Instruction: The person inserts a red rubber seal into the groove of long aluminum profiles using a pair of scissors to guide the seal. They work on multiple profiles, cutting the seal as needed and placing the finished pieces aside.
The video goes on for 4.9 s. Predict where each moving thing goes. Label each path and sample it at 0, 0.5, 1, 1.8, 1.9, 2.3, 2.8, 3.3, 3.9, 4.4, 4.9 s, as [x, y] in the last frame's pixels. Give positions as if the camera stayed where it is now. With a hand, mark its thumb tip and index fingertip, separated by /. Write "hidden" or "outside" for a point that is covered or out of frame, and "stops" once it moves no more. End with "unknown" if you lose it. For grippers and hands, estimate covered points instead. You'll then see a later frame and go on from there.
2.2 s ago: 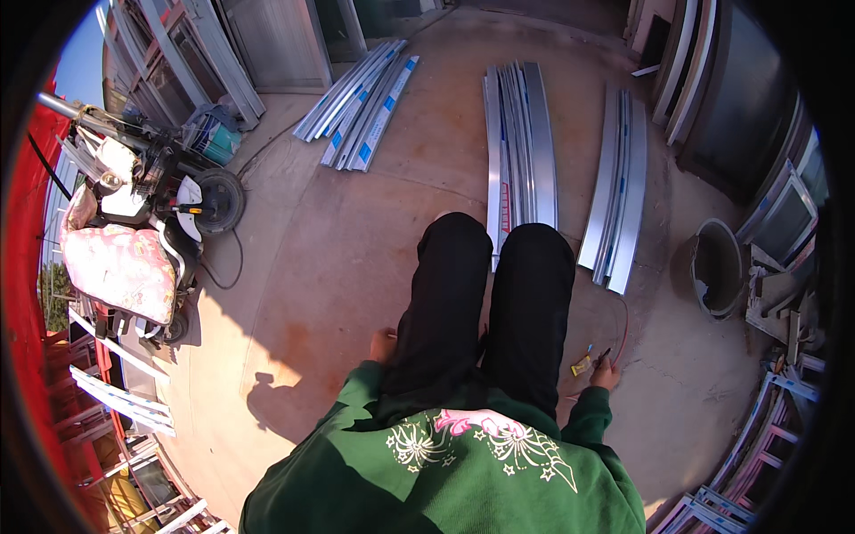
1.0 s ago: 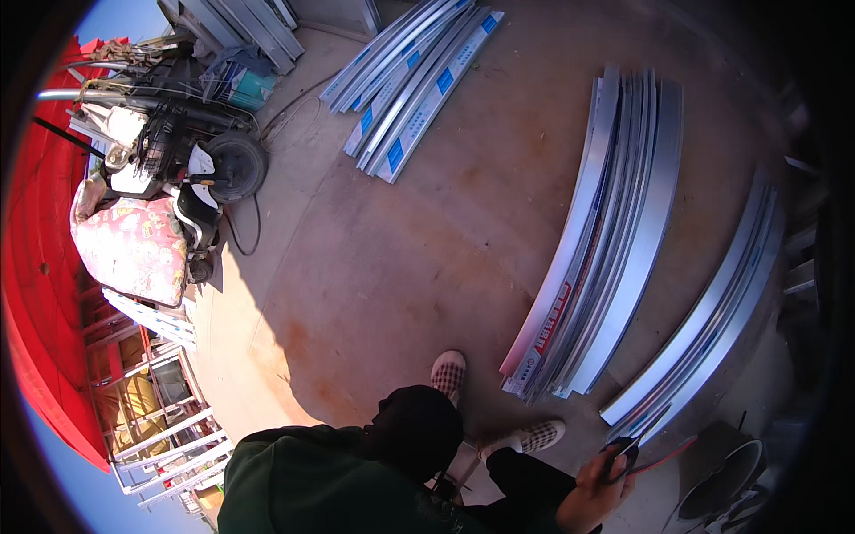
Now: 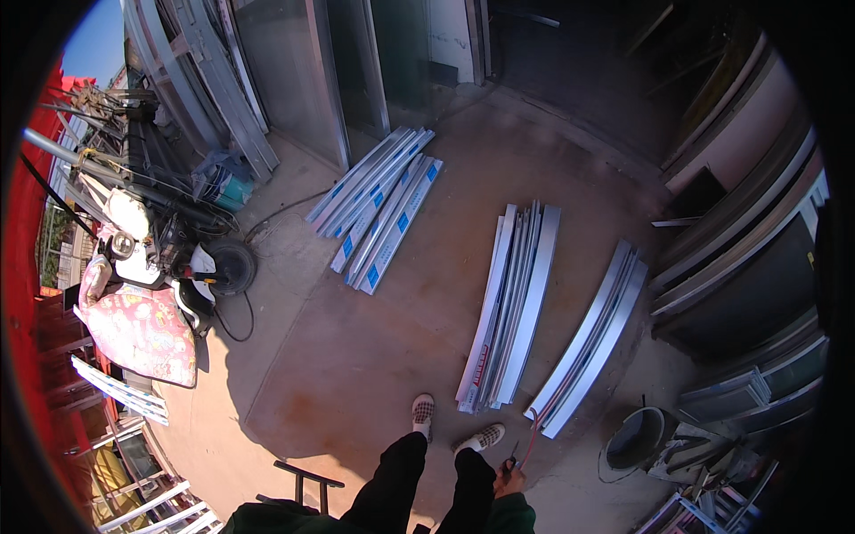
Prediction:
black-handled scissors: [510, 463] hidden hidden [316, 292] [320, 274] [348, 249] [302, 253] [287, 246] [310, 243] [295, 182] [262, 264]
red and grey seal strip: [533, 441] [489, 462] [434, 483] [350, 267] [350, 250] [366, 237] [314, 260] [303, 217] [310, 211] [304, 251] [280, 261]
red cardboard spool: hidden hidden hidden hidden hidden outside outside outside outside [311, 462] [224, 353]
small folding stool: [310, 487] [266, 473] [238, 408] [241, 289] [244, 279] [270, 283] [272, 274] stops
left hand: [355, 455]/[354, 453] [320, 430]/[322, 429] [261, 431]/[264, 433] [232, 321]/[234, 325] [242, 305]/[244, 308] [288, 274]/[290, 275] [297, 192]/[310, 188] [289, 240]/[293, 253] [311, 232]/[314, 246] [293, 169]/[301, 183] [263, 258]/[265, 269]
right hand: [512, 464]/[508, 467] [501, 512]/[497, 517] [443, 470]/[437, 476] [318, 292]/[309, 295] [324, 273]/[315, 275] [345, 251]/[342, 251] [295, 250]/[300, 252] [286, 247]/[291, 251] [284, 254]/[287, 253] [298, 394]/[297, 400] [266, 275]/[272, 279]

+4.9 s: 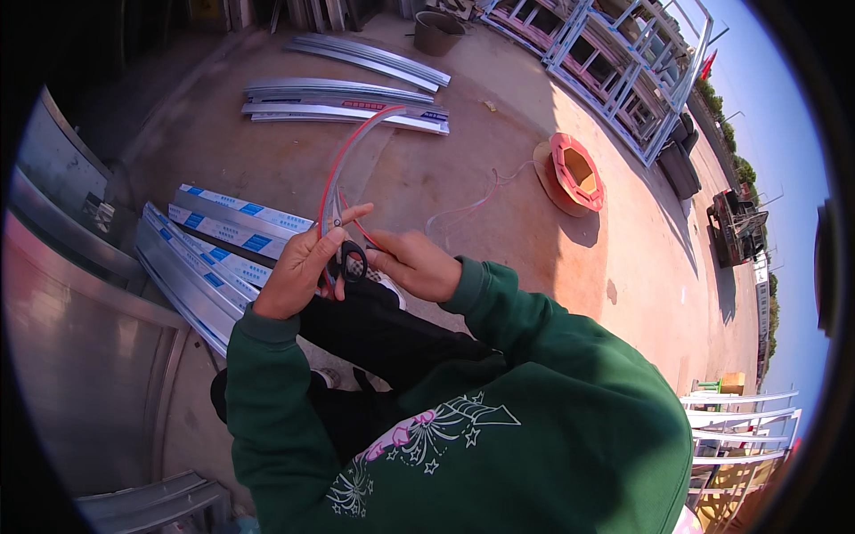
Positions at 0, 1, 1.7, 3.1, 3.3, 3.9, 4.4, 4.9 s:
black-handled scissors: [346, 248] [341, 244] [253, 229] [312, 229] [307, 224] [412, 287] [420, 282] [429, 277]
red and grey seal strip: [331, 180] [338, 174] [318, 235] [346, 245] [355, 233] [430, 238] [457, 280] [438, 219]
red cardboard spool: [572, 174] [558, 200] [547, 203] [481, 269] [494, 322] [508, 292] [508, 292] [520, 319]
left hand: [331, 222]/[354, 248] [329, 221]/[341, 195] [233, 211]/[248, 227] [295, 207]/[305, 227] [298, 200]/[309, 208] [420, 270]/[402, 272] [444, 309]/[427, 304] [435, 269]/[416, 270]
right hand: [366, 258]/[369, 258] [402, 292]/[408, 290] [522, 345]/[527, 344] [536, 402]/[540, 408] [523, 391]/[528, 400] [453, 286]/[458, 286] [510, 381]/[518, 383] [527, 364]/[523, 377]

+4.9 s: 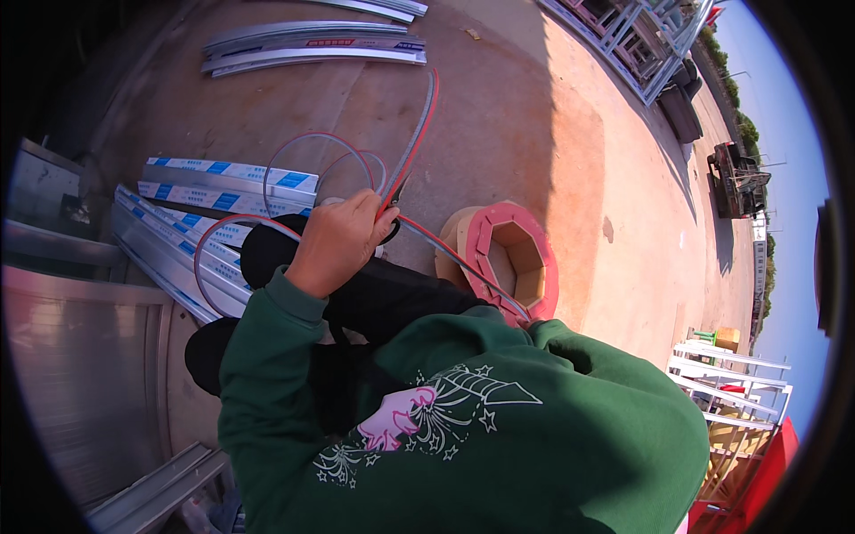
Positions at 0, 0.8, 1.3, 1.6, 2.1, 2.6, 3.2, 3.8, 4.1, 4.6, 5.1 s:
black-handled scissors: [389, 224] [341, 158] [348, 193] [376, 215] [253, 155] [125, 186] [140, 200] [234, 156] [209, 152] [243, 158] [300, 159]
red and grey seal strip: [412, 154] [495, 146] [435, 284] [413, 200] [341, 107] [233, 131] [249, 150] [460, 48] [476, 72] [388, 153] [266, 118]
red cardboard spool: [505, 262] [685, 190] [555, 272] [516, 281] [516, 281] [510, 252] [512, 250] [634, 294] [595, 325] hidden hidden
left hand: [396, 215]/[374, 217] [334, 144]/[336, 154] [336, 161]/[366, 152] [368, 170]/[394, 219] [226, 135]/[266, 150] [108, 182]/[123, 185] [130, 181]/[153, 196] [210, 137]/[244, 141] [188, 139]/[214, 138] [225, 135]/[259, 140] [284, 143]/[307, 156]

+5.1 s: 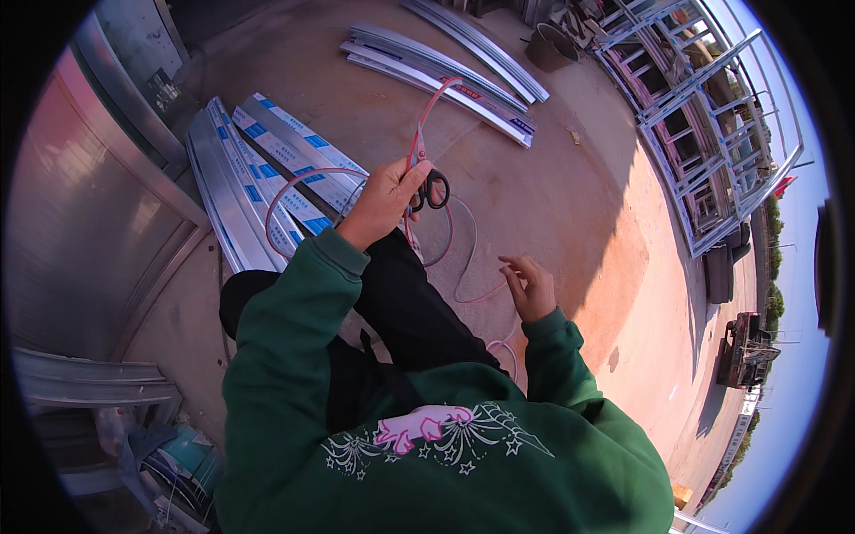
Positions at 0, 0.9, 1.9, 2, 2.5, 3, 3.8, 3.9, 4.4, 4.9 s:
black-handled scissors: [430, 184] [484, 152] [491, 156] [464, 136] [439, 140] [386, 122] [393, 89] [387, 95] [398, 110] [383, 114]
red and grey seal strip: [421, 133] [240, 80] [310, 103] [323, 117] [322, 138] [334, 147] [408, 155] [400, 155] [413, 170] [400, 172]
left hand: [426, 163]/[435, 184] [259, 94]/[259, 78] [322, 120]/[327, 139] [334, 136]/[338, 154] [331, 144]/[343, 161] [357, 170]/[362, 184] [271, 225]/[322, 183] [220, 304]/[296, 235] [389, 264]/[338, 272] [381, 267]/[311, 282]
right hand: [510, 274]/[508, 265] [471, 159]/[478, 151] [482, 166]/[470, 160] [462, 145]/[449, 145] [435, 144]/[432, 152] [376, 132]/[376, 135] [381, 102]/[379, 100] [376, 105]/[375, 104] [388, 120]/[385, 119] [374, 125]/[371, 125]

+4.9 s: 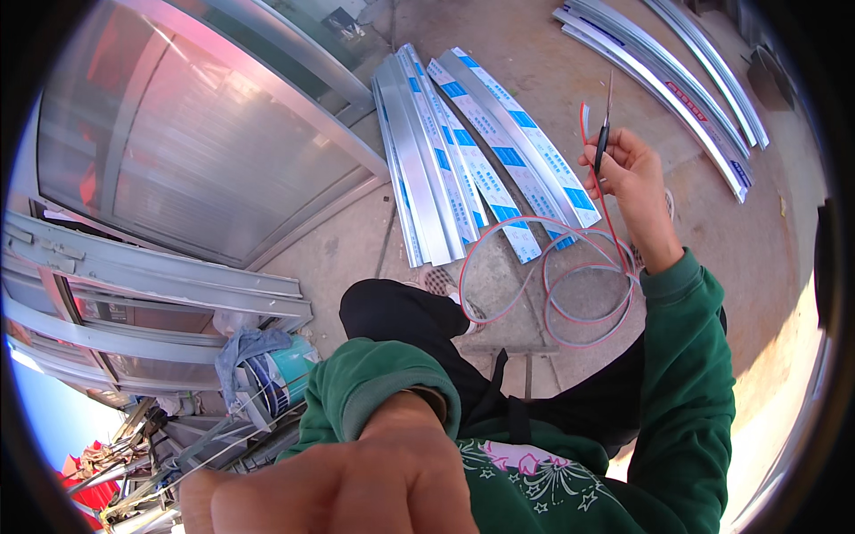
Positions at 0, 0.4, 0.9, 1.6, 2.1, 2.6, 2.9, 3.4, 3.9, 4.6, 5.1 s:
black-handled scissors: [604, 135] [594, 136] [597, 134] [601, 132] [618, 125] [608, 131] [603, 169] [678, 143] [708, 158] [707, 146] [604, 155]
red and grey seal strip: [608, 220] [601, 221] [604, 222] [608, 223] [629, 207] [583, 154] [581, 168] [668, 122] [696, 130] [694, 120] [588, 126]
aluminum profile with blue-printed film: [504, 151] [504, 151] [504, 151] [504, 151] [504, 151] [504, 151] [504, 151] [504, 151] [501, 167] [518, 144] [509, 110]
left hand: outside outside outside outside outside [554, 147]/[558, 156] [578, 139]/[578, 139] [550, 142]/[552, 149] [533, 191]/[511, 202] [538, 147]/[538, 159] [520, 101]/[544, 119]

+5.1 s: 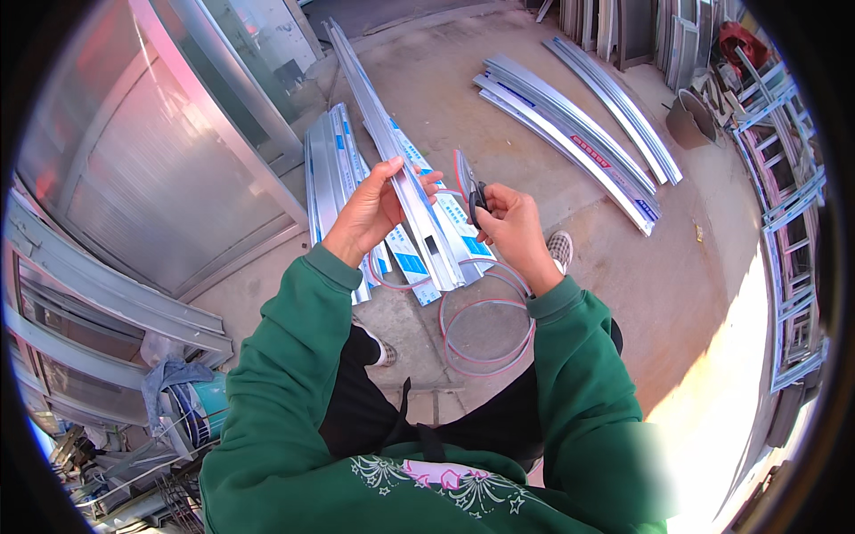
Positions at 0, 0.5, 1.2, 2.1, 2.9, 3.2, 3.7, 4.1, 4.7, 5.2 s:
black-handled scissors: [476, 196] [493, 181] [441, 176] [457, 190] [433, 228] [434, 226] [431, 216] [429, 223] [433, 223] [441, 219]
red and grey seal strip: [462, 174] [468, 230] [474, 313] [444, 183] [413, 224] [415, 227] [416, 219] [414, 225] [419, 227] [425, 223]
aluminum profile with blue-printed film: [395, 163] [390, 165] [385, 154] [363, 158] [313, 150] [317, 151] [325, 148] [316, 150] stops
left hand: [398, 155]/[424, 170] [393, 154]/[421, 164] [398, 161]/[419, 171] [369, 142]/[380, 147] [320, 122]/[310, 123] [327, 123]/[313, 125] [337, 122]/[318, 127] [326, 123]/[309, 129] stops
right hand: [475, 212]/[475, 210] [483, 178]/[499, 186] [441, 197]/[445, 187] [444, 206]/[445, 207] [429, 250]/[435, 244] [431, 247]/[439, 242] [429, 237]/[437, 231] [427, 243]/[436, 236] [430, 243]/[439, 237] [434, 241]/[441, 235]

